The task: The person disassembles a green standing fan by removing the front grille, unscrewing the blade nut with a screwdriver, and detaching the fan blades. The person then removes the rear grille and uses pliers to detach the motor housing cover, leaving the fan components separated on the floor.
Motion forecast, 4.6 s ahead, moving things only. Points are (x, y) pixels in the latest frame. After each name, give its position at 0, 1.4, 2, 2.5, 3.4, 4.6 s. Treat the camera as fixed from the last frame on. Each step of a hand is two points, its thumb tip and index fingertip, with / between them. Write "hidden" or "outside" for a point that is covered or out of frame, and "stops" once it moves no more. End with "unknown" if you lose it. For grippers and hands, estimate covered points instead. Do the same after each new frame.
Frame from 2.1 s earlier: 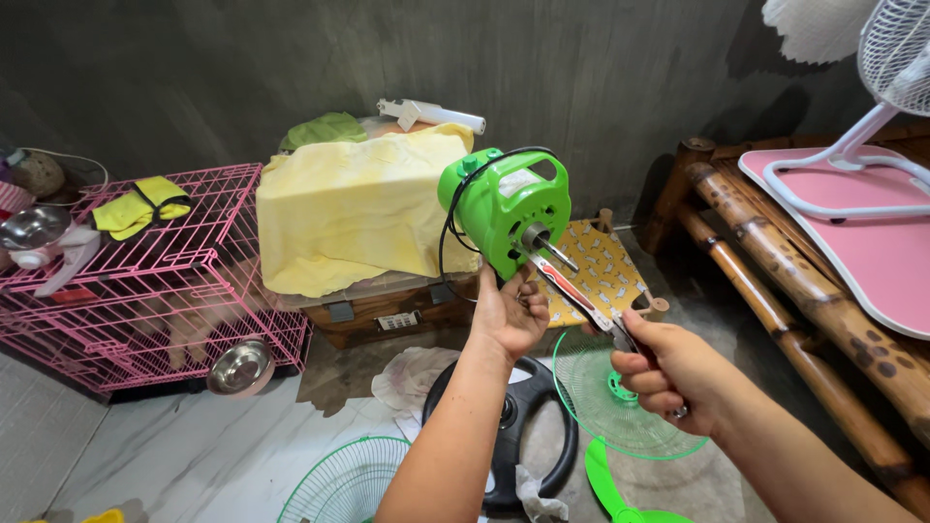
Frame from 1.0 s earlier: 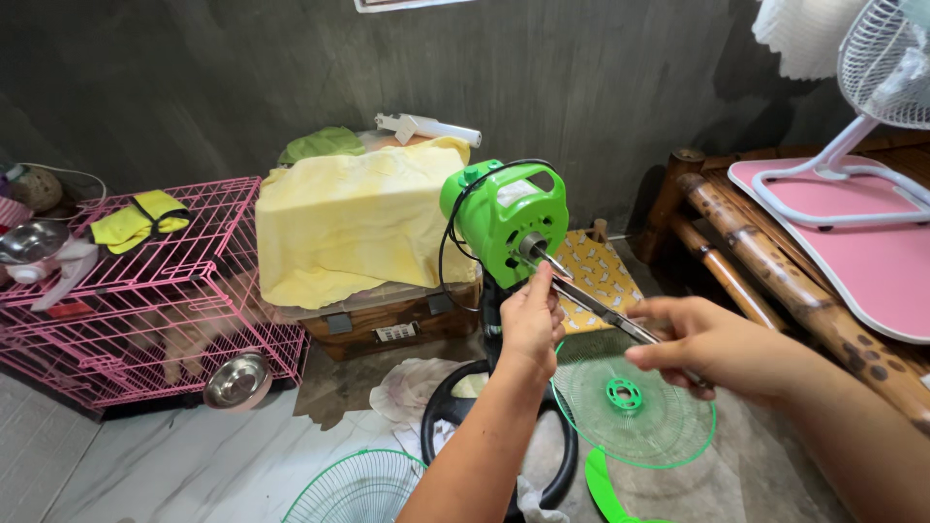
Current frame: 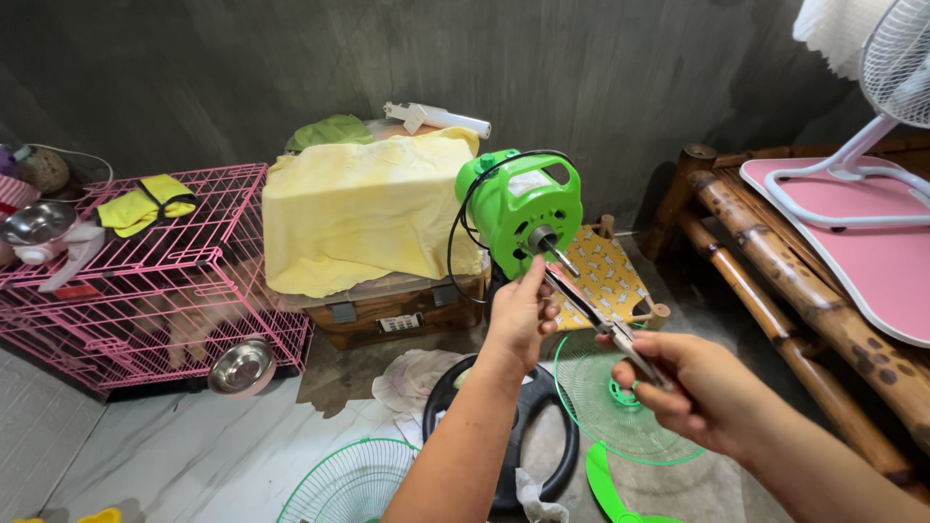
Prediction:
red-handled metal tool: (610, 328) (586, 322) (589, 312) (584, 318) (669, 323) (618, 285)
left hand: (539, 262)/(548, 285) (499, 255)/(519, 261) (512, 239)/(512, 256) (512, 240)/(517, 253) (496, 277)/(502, 286) (475, 221)/(485, 227)
right hand: (636, 341)/(611, 347) (607, 374)/(598, 321) (633, 364)/(605, 336) (613, 363)/(607, 342) (704, 323)/(720, 287) (565, 222)/(576, 208)

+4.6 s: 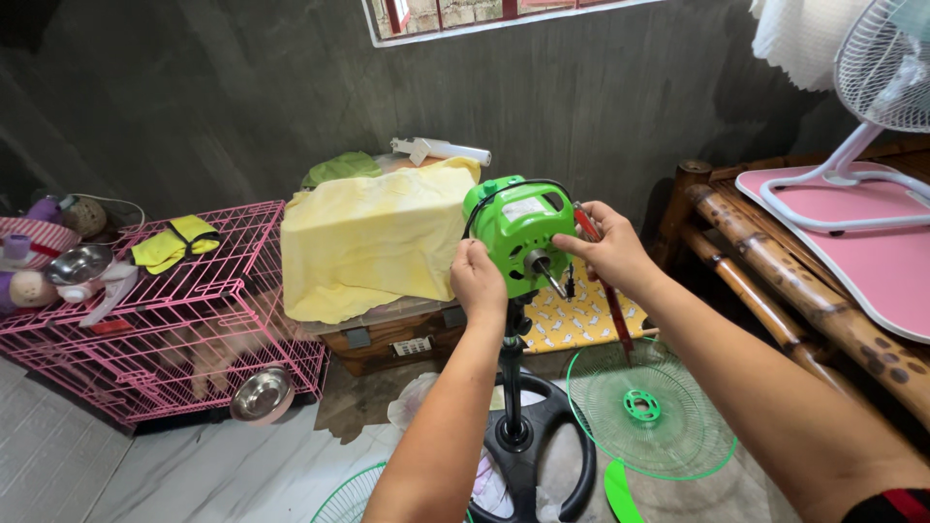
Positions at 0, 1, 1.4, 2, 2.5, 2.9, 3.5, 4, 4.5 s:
red-handled metal tool: (610, 295) (615, 306) (600, 322) (595, 315) (597, 305) (599, 306) (638, 316) (630, 357) (633, 331)
green motor housing cover: (533, 240) (529, 239) (528, 245) (530, 245) (531, 248) (544, 255) (615, 258) (623, 280) (659, 247)
green standing fan with black stand: (507, 221) (507, 223) (508, 227) (511, 226) (514, 229) (511, 226) (514, 243) stops
left hand: (475, 242)/(485, 248) (469, 256)/(483, 267) (468, 262)/(481, 274) (477, 246)/(482, 252) (478, 236)/(485, 241) (495, 251)/(498, 255) (491, 226)/(489, 230) (487, 228)/(485, 231) (480, 212)/(475, 222)
right hand: (557, 239)/(568, 226) (562, 249)/(574, 240) (564, 249)/(570, 256) (560, 265)/(572, 244) (555, 265)/(569, 244) (565, 265)/(576, 249) (625, 248)/(589, 237) (631, 233)/(570, 259) (645, 217)/(572, 236)

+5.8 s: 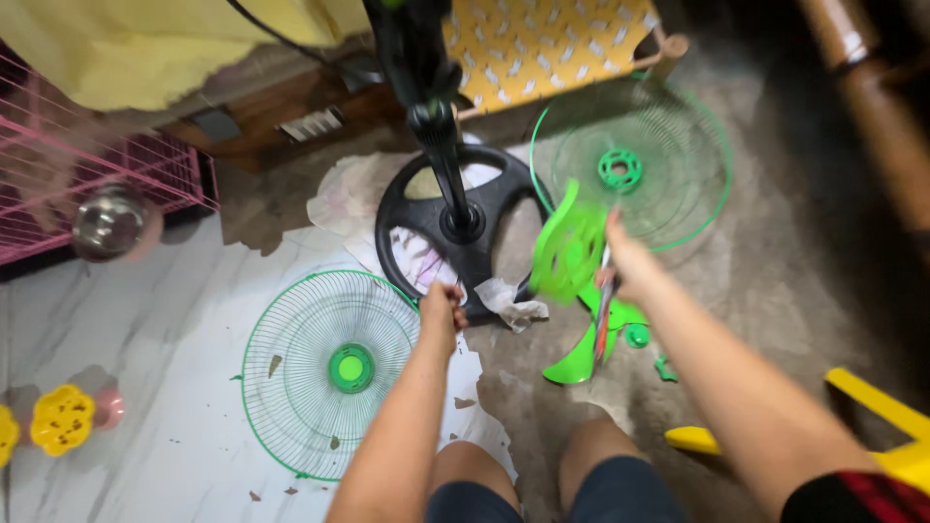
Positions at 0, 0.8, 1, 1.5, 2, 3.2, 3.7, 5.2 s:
red-handled metal tool: (603, 308) (520, 349) (522, 348) (528, 374) hidden hidden hidden hidden
green motor housing cover: (568, 247) (506, 314) (520, 329) stops
green standing fan with black stand: (414, 58) (414, 58) (414, 58) (414, 58) (414, 58) outside outside outside
crumpled white wipe: (510, 302) (510, 302) (510, 302) (489, 277) (473, 285) outside (338, 18) (359, 8)
left hand: (445, 287)/(456, 296) (457, 327)/(455, 316) (458, 326)/(457, 310) (450, 329)/(447, 312) (488, 274)/(494, 271) outside outside outside
right hand: (614, 209)/(593, 241) (532, 325)/(538, 312) (537, 329)/(546, 316) (515, 300)/(528, 278) (491, 287)/(498, 273) outside (439, 68)/(428, 26) (422, 79)/(426, 63)

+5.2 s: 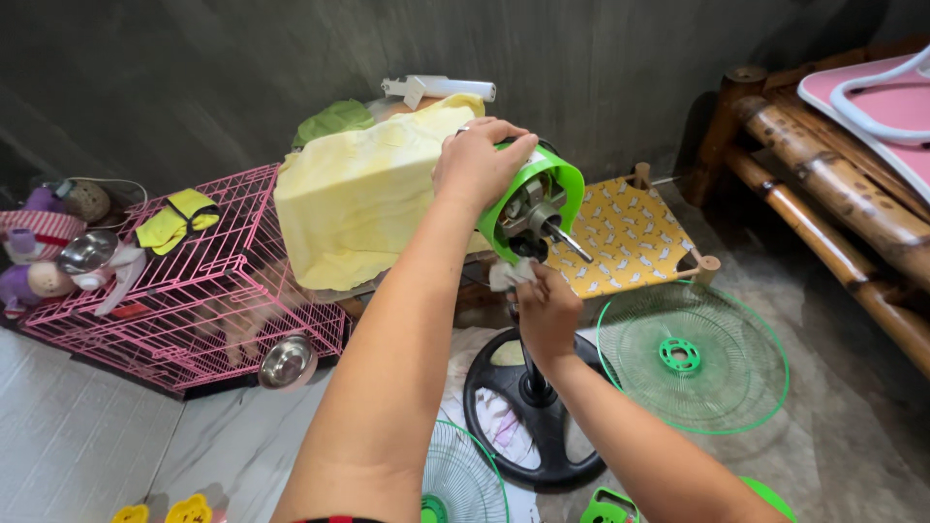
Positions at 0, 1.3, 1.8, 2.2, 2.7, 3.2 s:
green standing fan with black stand: (529, 195) (547, 175) (540, 173) (524, 180) (513, 179) (515, 183)
crumpled white wipe: (511, 275) (518, 123) (555, 123) (559, 129) (568, 256) (528, 292)
left hand: (531, 142)/(522, 137) (479, 134)/(443, 100) (493, 121)/(456, 111) (487, 132)/(461, 120) stops
right hand: (521, 293)/(523, 285) (528, 124)/(532, 128) (563, 149)/(568, 143) (580, 158)/(555, 144) (587, 254)/(572, 246) (548, 303)/(543, 289)

